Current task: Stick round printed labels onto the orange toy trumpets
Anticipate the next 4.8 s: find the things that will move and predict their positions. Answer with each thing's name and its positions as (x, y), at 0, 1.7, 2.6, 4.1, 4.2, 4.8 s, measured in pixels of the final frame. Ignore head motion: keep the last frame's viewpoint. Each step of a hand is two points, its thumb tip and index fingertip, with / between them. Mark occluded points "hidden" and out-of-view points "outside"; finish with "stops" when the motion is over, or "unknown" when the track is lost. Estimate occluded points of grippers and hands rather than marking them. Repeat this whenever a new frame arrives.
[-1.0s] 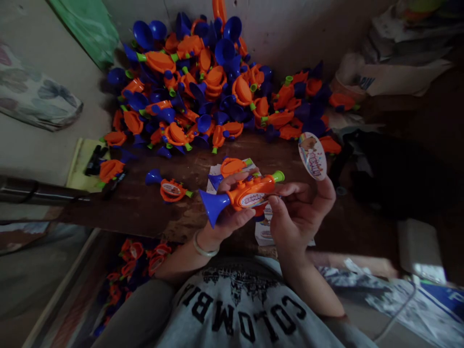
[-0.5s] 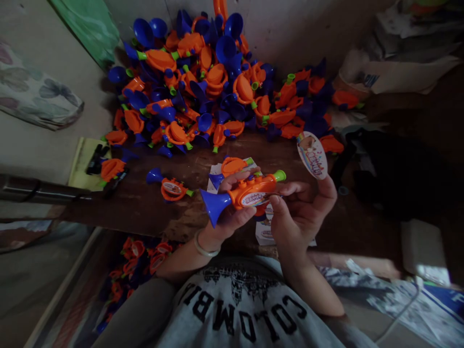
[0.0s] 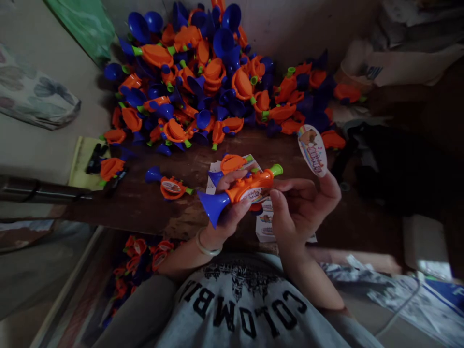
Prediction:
orange toy trumpet with blue bell: (245, 189) (252, 187) (251, 188) (176, 179) stops
oval printed label: (312, 150) (265, 197) (255, 196) (179, 177) stops
orange toy trumpet with blue bell: (231, 163) (231, 163) (231, 163) (232, 164) (232, 157) (231, 148)
white sheet of printed labels: (216, 174) (216, 174) (216, 174) (216, 174) (236, 185) (234, 193)
right hand: (272, 190)/(319, 166) (281, 193)/(284, 191) (266, 189)/(270, 189) (254, 175)/(258, 156) (258, 173)/(260, 155) (265, 193)/(273, 176)

